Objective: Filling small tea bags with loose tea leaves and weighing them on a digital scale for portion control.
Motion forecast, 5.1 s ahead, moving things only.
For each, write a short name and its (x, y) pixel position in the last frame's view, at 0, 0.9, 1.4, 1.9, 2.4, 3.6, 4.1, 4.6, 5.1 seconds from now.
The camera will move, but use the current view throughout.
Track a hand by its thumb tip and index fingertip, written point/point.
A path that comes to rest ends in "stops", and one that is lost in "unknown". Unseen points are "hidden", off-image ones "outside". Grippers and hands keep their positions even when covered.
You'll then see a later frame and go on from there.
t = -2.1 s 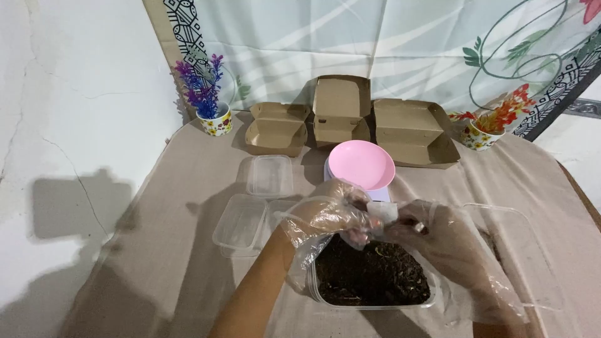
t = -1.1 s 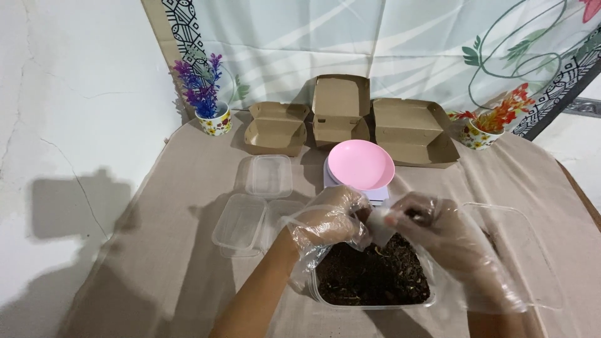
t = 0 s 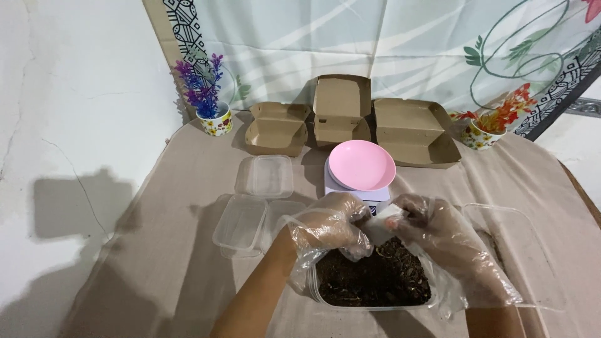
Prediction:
small white tea bag: (382, 225) (380, 227) (379, 220) (376, 220) (369, 212) (360, 159) (351, 149) stops
left hand: (358, 250)/(354, 239) (359, 264)/(376, 233) (368, 220)/(376, 210) (374, 208)/(382, 206) (376, 202)/(371, 197) (350, 153)/(357, 155) (344, 140)/(340, 137) (345, 134)/(347, 132) (339, 126)/(348, 117)
right hand: (386, 224)/(387, 224) (387, 221)/(381, 225) (383, 217)/(386, 228) (379, 220)/(389, 216) (375, 239)/(378, 234) (368, 264)/(355, 269) stops

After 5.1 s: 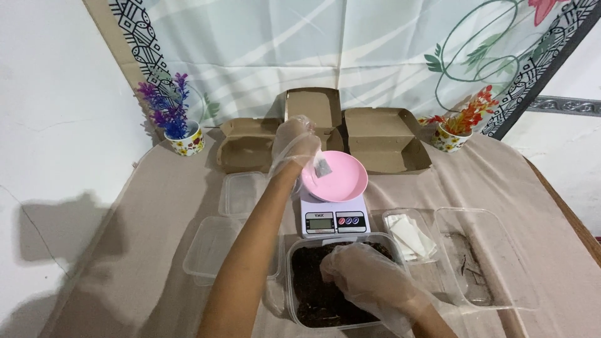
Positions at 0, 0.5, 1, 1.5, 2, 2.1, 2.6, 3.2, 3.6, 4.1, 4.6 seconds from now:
small white tea bag: (320, 163) (305, 159) stops
left hand: (305, 141)/(314, 131) (341, 177)/(338, 179) (338, 189)/(335, 200) (335, 188)/(335, 198) (336, 186)/(337, 196) (335, 186)/(330, 201) (335, 185)/(327, 199) (333, 186)/(332, 197) (336, 185)/(338, 191) (333, 187)/(331, 201) (333, 187)/(329, 198)
right hand: (341, 279)/(332, 282) (359, 254)/(354, 263) (360, 255)/(357, 261) (361, 269)/(362, 271) (357, 289)/(356, 275) (362, 277)/(350, 279) (361, 284)/(366, 279) (343, 260)/(358, 269) (357, 262)/(357, 270) (364, 263)/(344, 266) (357, 255)/(357, 265)

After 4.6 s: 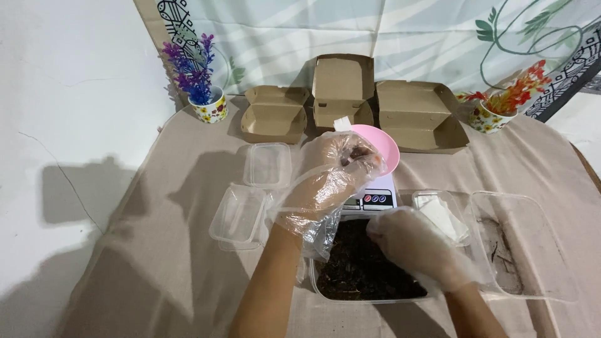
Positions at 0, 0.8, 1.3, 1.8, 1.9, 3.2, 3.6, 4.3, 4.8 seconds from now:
left hand: (376, 161)/(371, 173) (379, 220)/(377, 217) (368, 210)/(358, 217) (381, 202)/(372, 204) (370, 206)/(373, 210) (390, 207)/(393, 194) (383, 204)/(376, 211) (382, 200)/(380, 202) (375, 205)/(375, 204)
right hand: (384, 234)/(383, 244) (371, 226)/(381, 238) (376, 229)/(377, 231) (384, 224)/(379, 225) (380, 227)/(382, 228) (530, 234)/(508, 227) (407, 222)/(409, 234) (386, 233)/(375, 236) (536, 233)/(524, 240)

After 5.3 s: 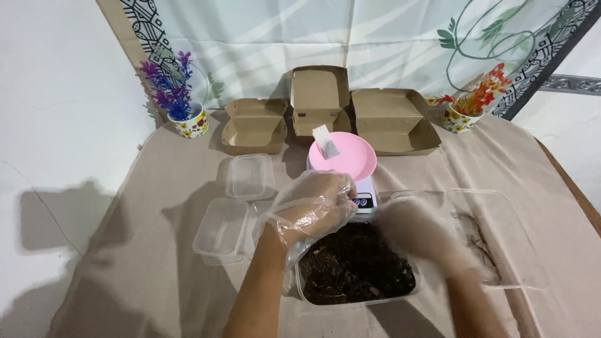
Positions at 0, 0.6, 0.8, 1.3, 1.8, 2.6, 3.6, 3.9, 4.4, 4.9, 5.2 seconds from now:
left hand: (346, 204)/(353, 206) (345, 202)/(348, 205) (349, 203)/(349, 201) (351, 199)/(346, 201) (351, 201)/(344, 205) (346, 202)/(347, 204) (345, 202)/(345, 202) (346, 201)/(347, 201) (341, 202)/(341, 199) stops
right hand: (394, 216)/(397, 229) (353, 237)/(342, 244) (368, 233)/(385, 246) (385, 236)/(388, 234) (360, 236)/(351, 236) (364, 226)/(360, 233) (511, 220)/(497, 220) (489, 210)/(477, 211) (346, 260)/(341, 252) (358, 247)/(329, 243) (392, 234)/(378, 240)

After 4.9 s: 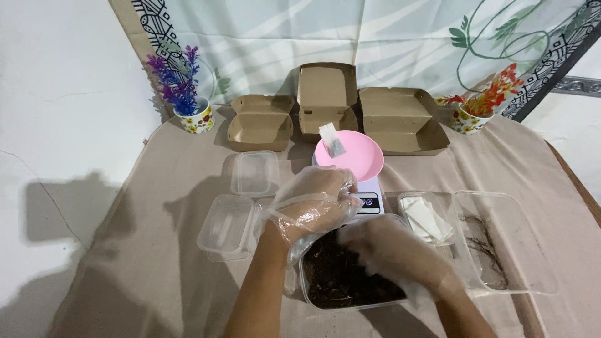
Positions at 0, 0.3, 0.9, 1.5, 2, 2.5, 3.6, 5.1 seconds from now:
right hand: (365, 250)/(336, 244) (400, 237)/(385, 243) (367, 241)/(370, 242) (372, 238)/(365, 237) (427, 224)/(429, 229) (490, 214)/(485, 215) (370, 258)/(367, 254) (354, 249)/(343, 245)

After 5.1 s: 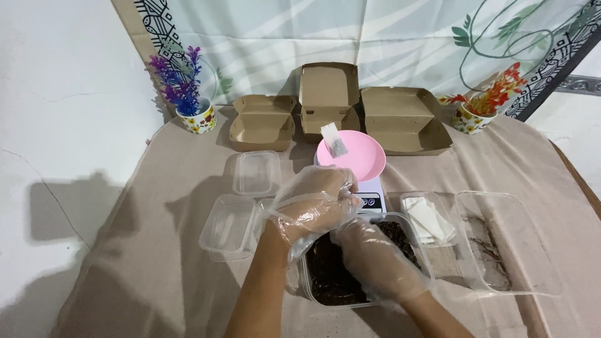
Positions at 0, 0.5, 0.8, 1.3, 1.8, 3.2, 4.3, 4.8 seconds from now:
right hand: (355, 248)/(344, 244) (393, 263)/(361, 221) (375, 272)/(349, 230) (378, 249)/(366, 244) (397, 248)/(372, 233) (364, 245)/(364, 239) (410, 235)/(386, 227) (389, 241)/(388, 247)

